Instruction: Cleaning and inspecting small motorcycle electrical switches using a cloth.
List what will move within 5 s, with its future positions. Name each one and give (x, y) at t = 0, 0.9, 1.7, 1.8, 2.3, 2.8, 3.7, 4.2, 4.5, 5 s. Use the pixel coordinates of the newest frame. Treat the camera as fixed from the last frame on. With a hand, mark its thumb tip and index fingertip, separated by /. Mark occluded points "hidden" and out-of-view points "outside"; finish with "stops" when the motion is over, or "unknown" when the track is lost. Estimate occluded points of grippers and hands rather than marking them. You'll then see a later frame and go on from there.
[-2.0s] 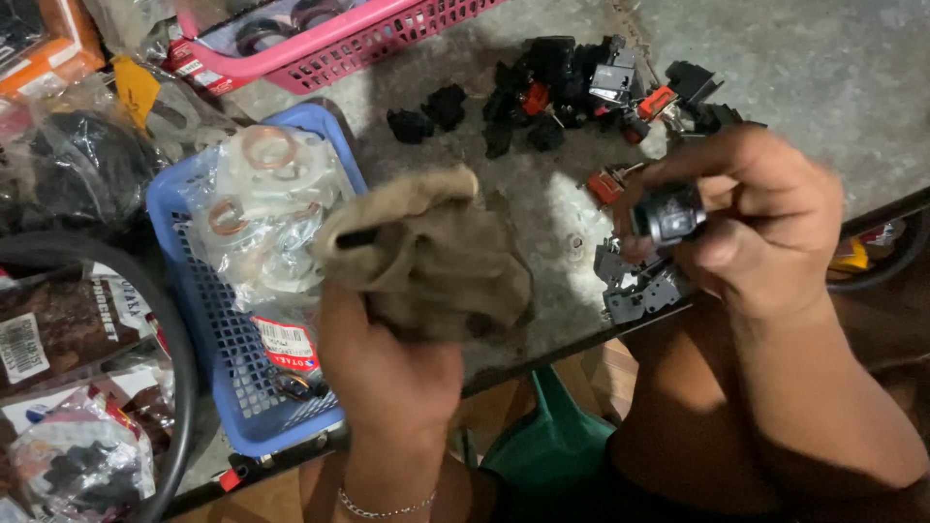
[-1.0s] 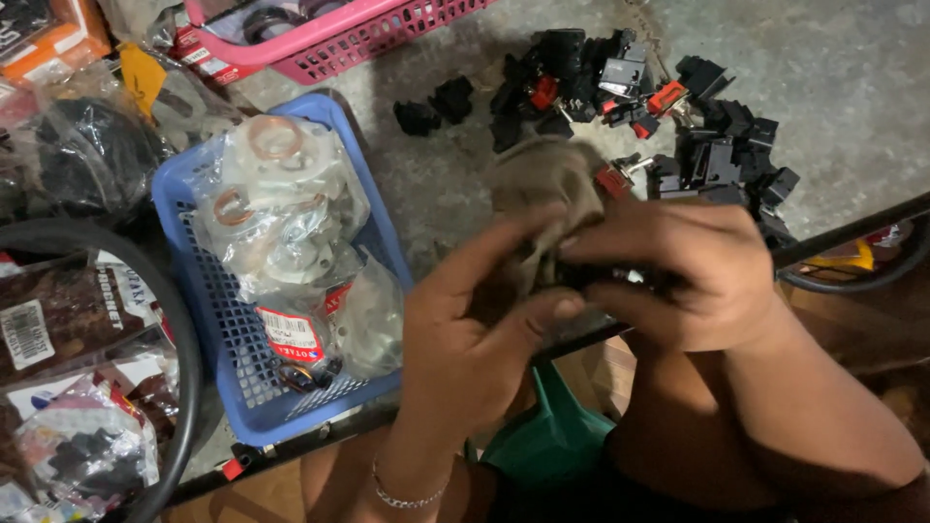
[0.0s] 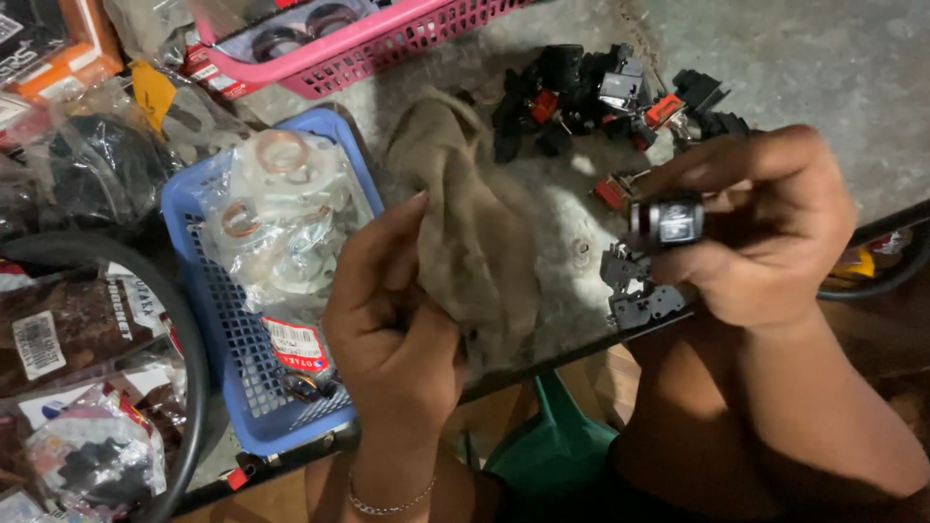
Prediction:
olive-brown cloth: (465, 232) (551, 274) (557, 292) (552, 294) (435, 273) (447, 269) (424, 237) (527, 240) (545, 265) (544, 299)
black switch with green end: (667, 221) hidden hidden (599, 310) (612, 303) hidden hidden hidden hidden hidden
small black switch: hidden hidden hidden hidden hidden hidden (599, 232) (578, 232) (596, 286) (580, 267)
left hand: (455, 288)/(415, 210) (550, 289)/(556, 267) (557, 294)/(572, 267) (543, 301)/(568, 270) (376, 273)/(382, 290) (377, 280)/(379, 238) (359, 247)/(389, 263) (554, 275)/(550, 181) (533, 313)/(563, 241) (518, 317)/(551, 207)
right hand: (644, 248)/(723, 183) (559, 307)/(575, 276) (575, 320)/(584, 284) (594, 334)/(593, 281) (629, 323)/(622, 306) (773, 122)/(782, 56) (627, 251)/(604, 215) (600, 256)/(620, 218) (585, 299)/(587, 269) (583, 304)/(565, 248)

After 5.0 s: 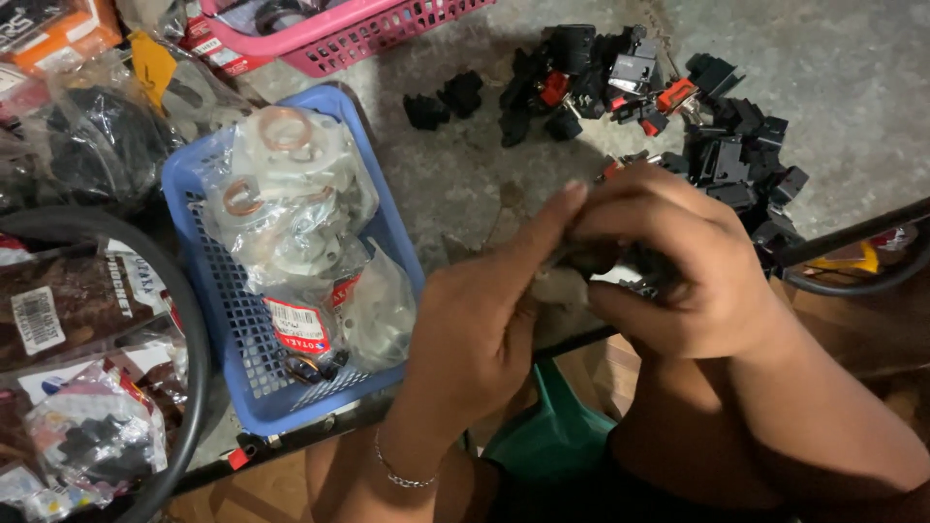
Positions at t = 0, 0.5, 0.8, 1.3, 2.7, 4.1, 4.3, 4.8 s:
olive-brown cloth: (559, 288) (530, 239) (495, 237) (403, 256) (505, 241) (491, 242) (503, 252) (503, 247)
small black switch: (596, 257) (594, 248) (631, 230) (591, 230) (660, 223) hidden hidden hidden
left hand: (531, 307)/(571, 193) (527, 291)/(566, 250) (488, 284)/(500, 231) (330, 287)/(327, 240) (497, 259)/(499, 216) (413, 252)/(434, 211) (441, 255)/(472, 224) (434, 262)/(469, 219)
right hand: (597, 296)/(582, 237) (590, 283)/(582, 215) (634, 233)/(637, 211) (604, 236)/(584, 210) (684, 216)/(692, 205) (716, 209)/(695, 160) (712, 230)/(685, 152) (699, 206)/(679, 139)

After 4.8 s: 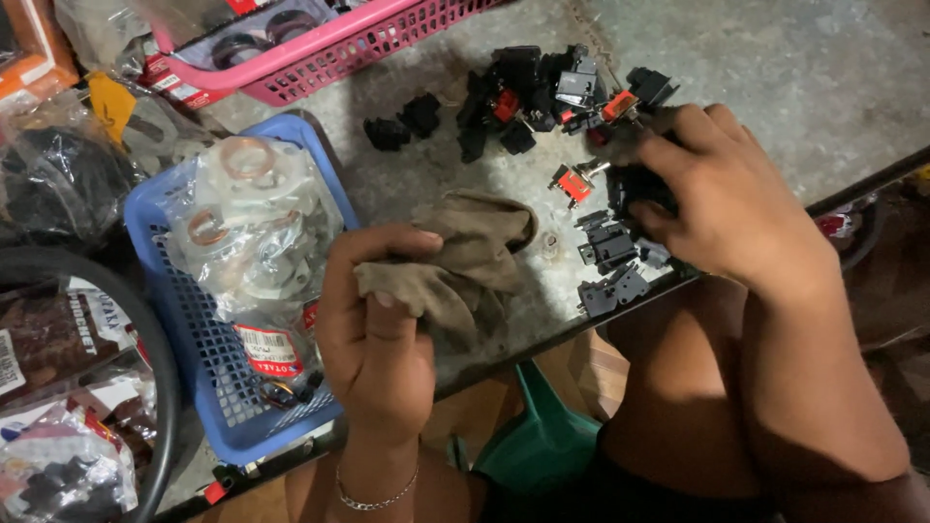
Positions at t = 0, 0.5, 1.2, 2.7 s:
olive-brown cloth: (453, 264) (456, 266) (451, 273) (481, 269)
left hand: (386, 285)/(421, 240) (389, 282)/(426, 242) (383, 283)/(426, 241) (453, 291)/(465, 235)
right hand: (650, 212)/(624, 151) (623, 223)/(603, 211) (560, 242)/(559, 232) (597, 301)/(605, 300)

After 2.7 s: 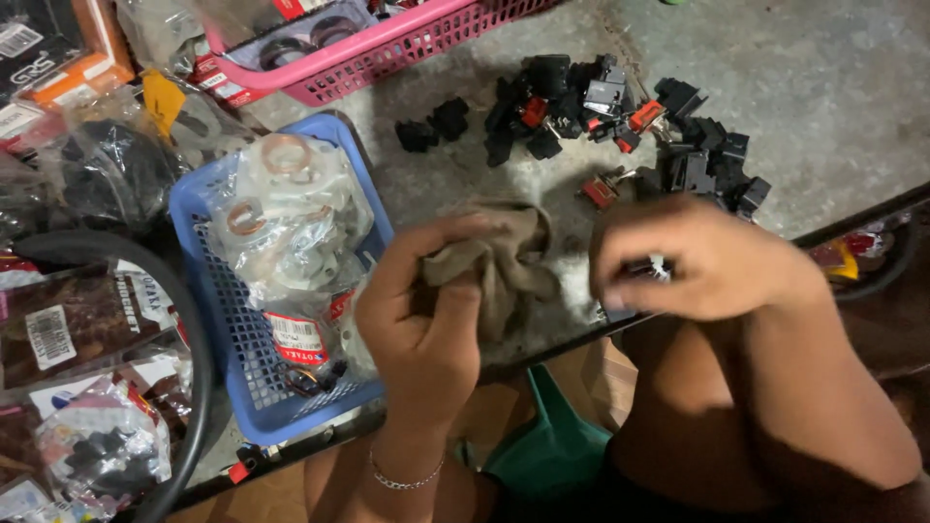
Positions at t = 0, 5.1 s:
right hand: (609, 301)/(616, 300) (713, 188)/(719, 157)

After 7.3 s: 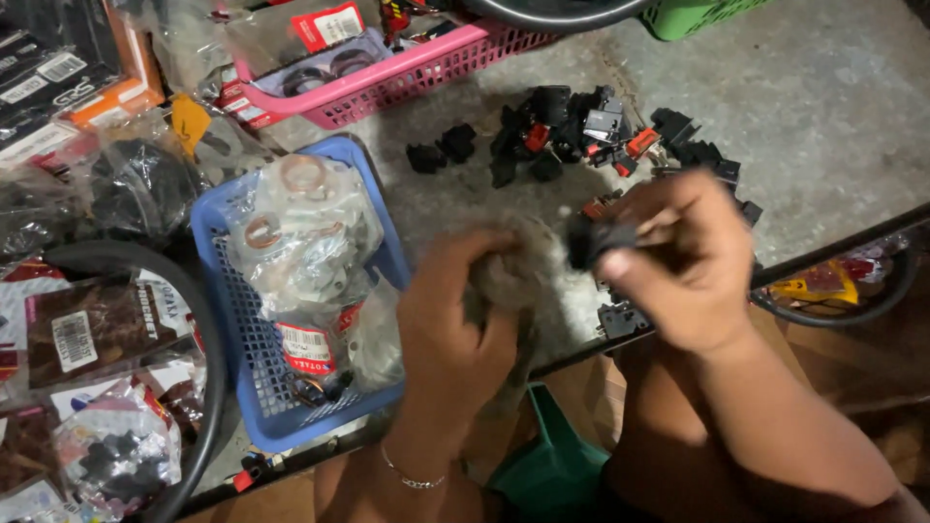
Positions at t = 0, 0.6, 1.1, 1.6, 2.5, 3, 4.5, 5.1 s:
olive-brown cloth: (516, 283) (513, 273) (519, 279) (476, 335) (489, 238) (494, 235) (547, 305) (546, 309)
black switch with white symbol: (600, 241) (599, 232) (496, 247) (432, 234) (506, 279) (495, 284) (551, 256) (545, 255)
left hand: (509, 297)/(511, 240) (534, 298)/(532, 234) (504, 277)/(503, 227) (440, 257)/(418, 205) (533, 306)/(518, 258) (518, 281)/(515, 256) (542, 303)/(532, 252) (548, 305)/(526, 240)
right hand: (609, 259)/(636, 219) (609, 261)/(639, 213) (606, 233)/(599, 210) (526, 286)/(515, 271) (562, 287)/(565, 272) (567, 301)/(578, 251) (575, 270)/(580, 256) (576, 273)/(581, 261)

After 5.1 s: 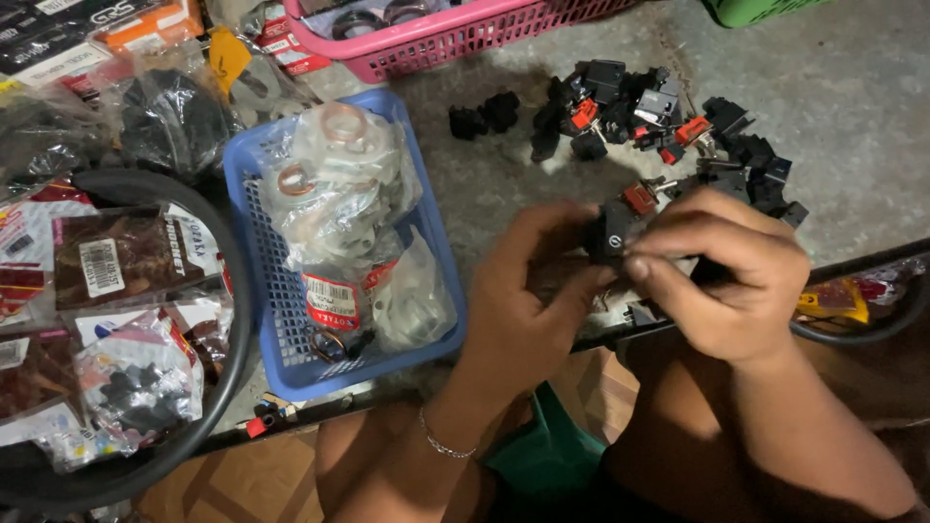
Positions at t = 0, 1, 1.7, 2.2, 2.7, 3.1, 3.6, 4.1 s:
olive-brown cloth: (618, 288) (637, 257) (624, 268) (641, 276) (655, 277) (662, 280) (640, 282) (669, 285)
black switch with white symbol: (612, 232) (607, 253) (609, 259) (586, 232) (592, 264) (617, 259) (590, 268) (640, 281)
left hand: (606, 286)/(593, 215) (618, 284)/(608, 216) (624, 287)/(631, 214) (593, 267)/(583, 213) (617, 293)/(615, 241) (613, 292)/(611, 259) (614, 289)/(610, 255) (650, 301)/(657, 254)
right hand: (633, 256)/(643, 245) (655, 258)/(670, 244) (642, 259)/(653, 248) (649, 263)/(659, 253) (634, 270)/(646, 266) (637, 281)/(657, 246) (619, 290)/(633, 248) (674, 256)/(681, 244)

